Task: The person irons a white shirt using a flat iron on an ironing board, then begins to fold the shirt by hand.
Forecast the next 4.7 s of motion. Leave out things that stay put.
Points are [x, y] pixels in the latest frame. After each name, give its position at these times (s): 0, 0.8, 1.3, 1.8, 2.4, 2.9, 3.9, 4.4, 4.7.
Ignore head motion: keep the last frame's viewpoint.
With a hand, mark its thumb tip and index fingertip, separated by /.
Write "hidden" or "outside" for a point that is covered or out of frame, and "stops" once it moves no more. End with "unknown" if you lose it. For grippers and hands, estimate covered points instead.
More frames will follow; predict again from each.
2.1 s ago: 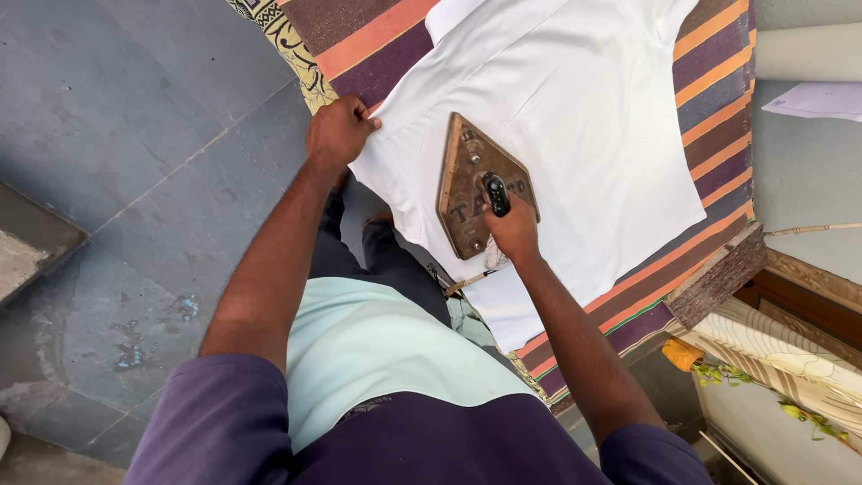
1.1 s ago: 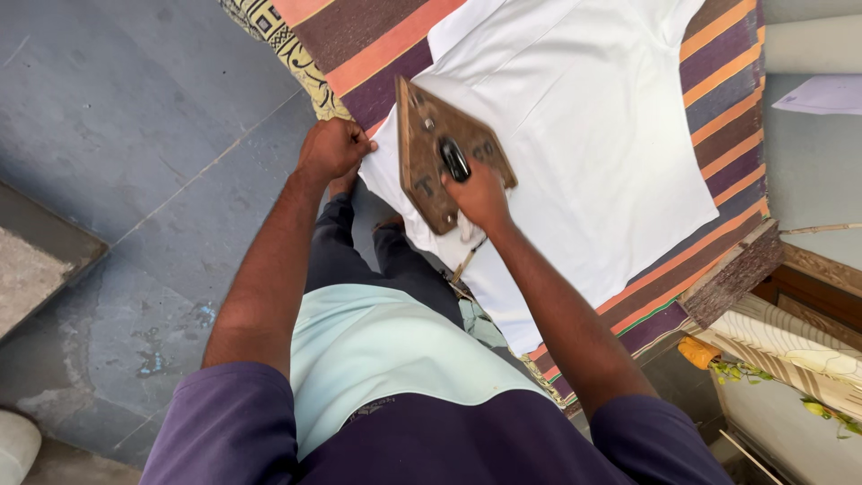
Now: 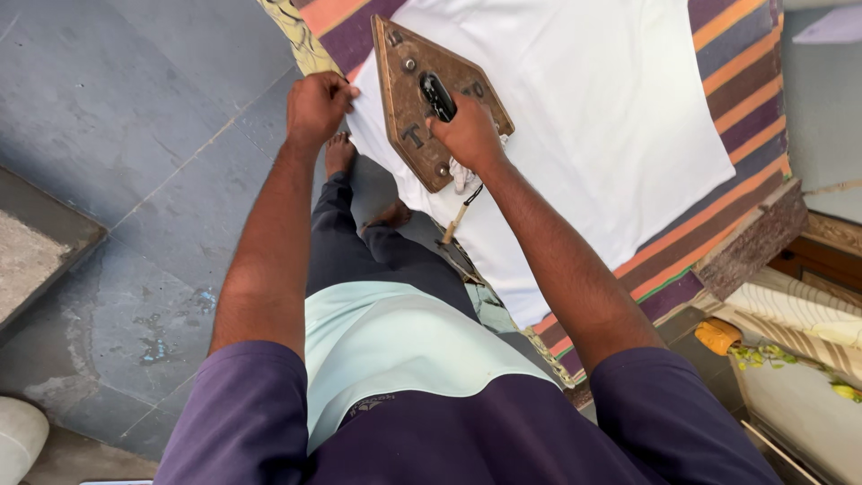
brown flat iron with black handle: [435, 102] [502, 187] [505, 206] [554, 297] [542, 244] [552, 210] [585, 265] [548, 234] [531, 187]
white long-sleeved shirt: [559, 108] [551, 103] [522, 124] [484, 111] [504, 77] [504, 77] [504, 77] [526, 98] [548, 103]
left hand: [358, 92]/[351, 98] [405, 154]/[401, 163] [404, 143]/[401, 149] [398, 169]/[394, 177] [483, 173]/[487, 126] [504, 163]/[512, 116] [483, 126]/[498, 79] outside outside
right hand: [429, 122]/[442, 119] [493, 208]/[506, 210] [498, 227]/[508, 227] [551, 314]/[556, 312] [529, 250]/[533, 259] [541, 220]/[544, 220] [592, 278]/[601, 283] [549, 248]/[563, 245] [528, 205]/[544, 194]

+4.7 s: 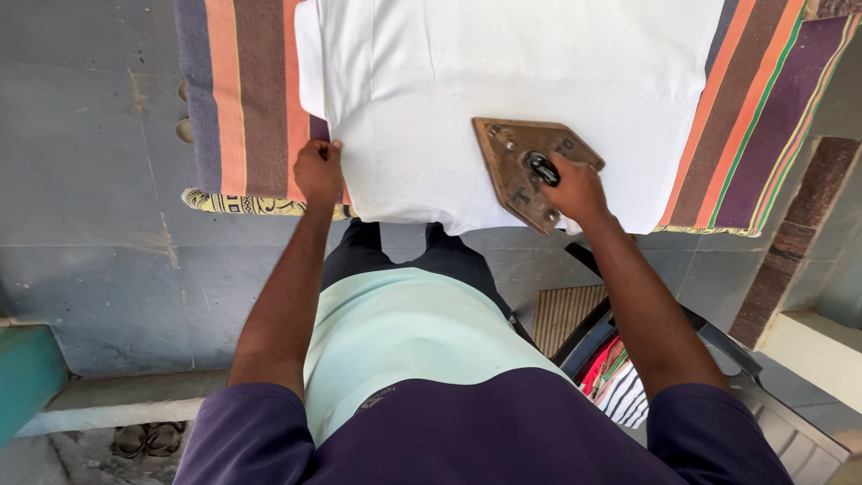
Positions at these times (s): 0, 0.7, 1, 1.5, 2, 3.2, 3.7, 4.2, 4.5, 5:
brown flat iron with black handle: [535, 167] [477, 133] [441, 125] [469, 124] [509, 121] [641, 151] [514, 186] [411, 189] [441, 188] [438, 177]
white long-sleeved shirt: [505, 81] [510, 57] [510, 57] [510, 57] [497, 48] [495, 84] [485, 102] [489, 107] [490, 93] [516, 98]
left hand: [338, 144]/[332, 153] [346, 99]/[292, 78] [343, 100]/[292, 75] [340, 98]/[292, 74] [341, 132]/[323, 131] [331, 131]/[327, 135] [332, 126]/[331, 131] [316, 132]/[319, 138] [338, 150]/[331, 149] [353, 152]/[350, 158]
right hand: [544, 181]/[550, 161] [457, 128]/[489, 151] [414, 131]/[452, 143] [444, 131]/[480, 145] [484, 121]/[515, 145] [636, 149]/[651, 156] [498, 211]/[532, 214] [382, 220]/[421, 217] [409, 211]/[449, 222] [413, 184]/[441, 206]

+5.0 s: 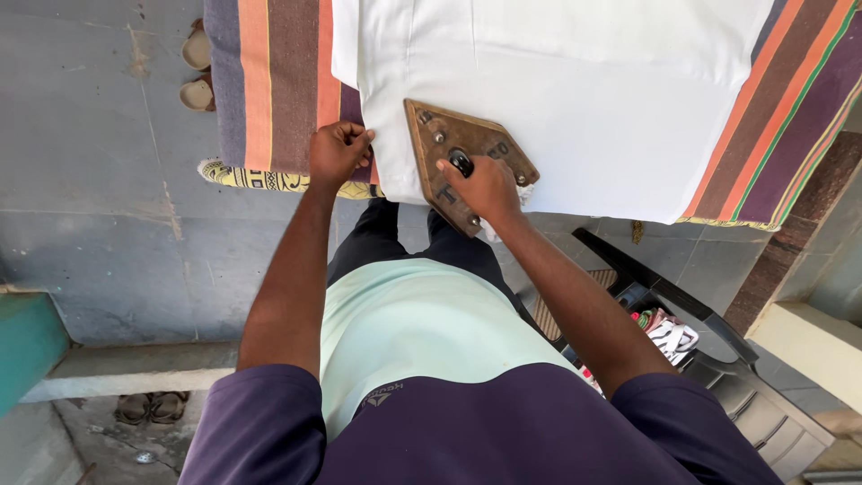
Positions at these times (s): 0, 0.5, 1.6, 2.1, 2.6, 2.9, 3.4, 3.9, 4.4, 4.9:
brown flat iron with black handle: [465, 160] [447, 144] [446, 140] [449, 143] [487, 186] [527, 193] [535, 159] [495, 149] [560, 142] [646, 147]
white long-sleeved shirt: [552, 74] [546, 76] [547, 81] [551, 80] [551, 69] [549, 78] [544, 77] [543, 71] [528, 52] [522, 29]
left hand: [372, 132]/[369, 139] [372, 131]/[369, 140] [370, 128]/[368, 136] [371, 127]/[369, 136] [370, 127]/[369, 137] [371, 130]/[369, 140] [369, 129]/[367, 138] [363, 123]/[361, 132] [359, 121]/[359, 129] [352, 125]/[351, 130]
right hand: [437, 167]/[466, 192] [422, 139]/[448, 159] [419, 138]/[446, 158] [421, 137]/[446, 160] [463, 216]/[490, 206] [506, 212]/[533, 218] [528, 155]/[538, 180] [475, 144]/[497, 167] [559, 127]/[563, 151] [671, 127]/[666, 147]

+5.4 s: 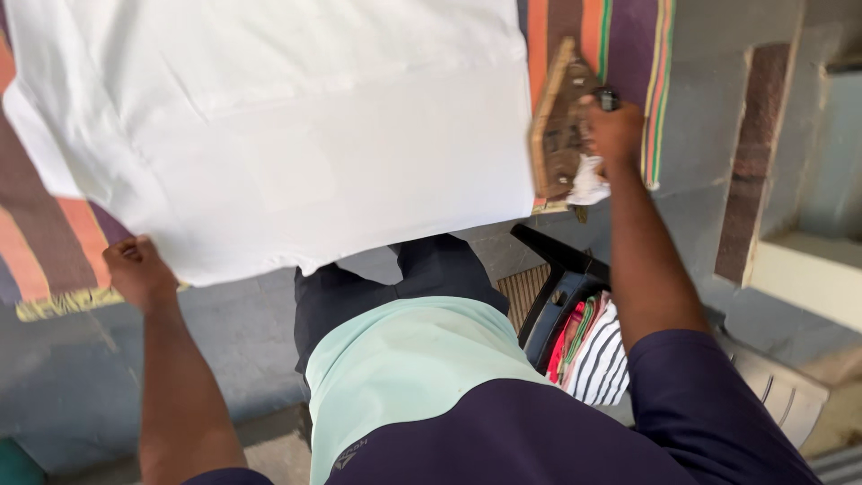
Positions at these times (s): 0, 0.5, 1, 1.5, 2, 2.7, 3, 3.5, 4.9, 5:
brown flat iron with black handle: [571, 121] [625, 112] stops
white long-sleeved shirt: [283, 108] [323, 100] [325, 90] [288, 92] [281, 61] [276, 54] [298, 51] [275, 58] [277, 48] [281, 50]
left hand: [145, 240]/[140, 247] [189, 261]/[192, 272] [213, 266]/[224, 279] [103, 231]/[79, 227] [140, 197]/[105, 202] outside/[18, 74] outside/[11, 45] [108, 112]/[92, 121] [64, 175]/[65, 177] [84, 180]/[89, 186]
right hand: [584, 100]/[594, 123] [626, 117]/[659, 116] [522, 192]/[532, 198] [531, 152]/[539, 138] [503, 70]/[505, 83] [498, 71]/[501, 68] [498, 63]/[505, 59] [494, 57]/[507, 59] [502, 91]/[522, 74] [505, 95]/[524, 92]

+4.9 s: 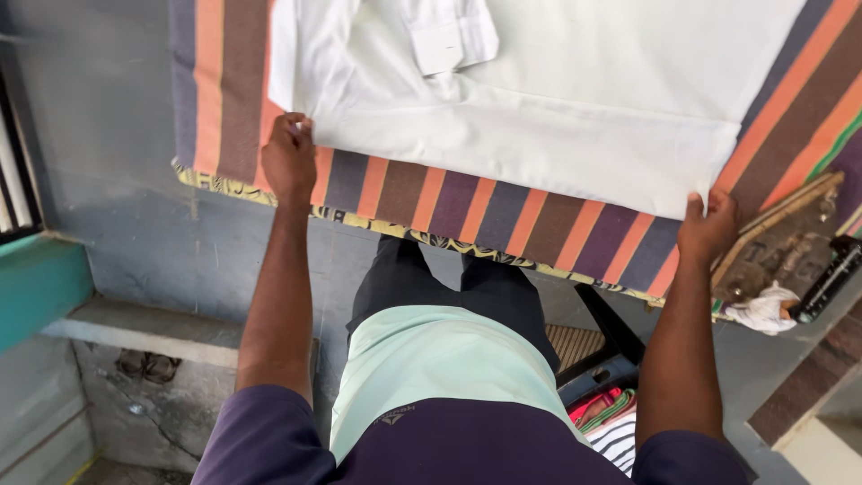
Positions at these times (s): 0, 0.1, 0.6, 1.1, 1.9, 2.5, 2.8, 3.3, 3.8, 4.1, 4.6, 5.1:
white long-sleeved shirt: [525, 81] [525, 82] [515, 86] [517, 89] [517, 89] [517, 89] [517, 89] [471, 53] [467, 25] [471, 25] [446, 32] [435, 58]
left hand: [307, 119]/[303, 120] [316, 127]/[311, 132] [314, 138]/[313, 139] [393, 151]/[367, 120] [499, 222]/[504, 182] [399, 164]/[390, 159] [357, 130]/[368, 132] [346, 121]/[358, 128] [345, 116]/[359, 124] [340, 113]/[354, 123] [341, 112]/[355, 126] [326, 112]/[316, 111]
right hand: [689, 190]/[717, 184] [689, 194]/[707, 199] [682, 206]/[694, 228] [619, 183]/[654, 179] [530, 236]/[566, 198] [587, 232]/[616, 198] [579, 154]/[598, 128] outside outside outside outside outside

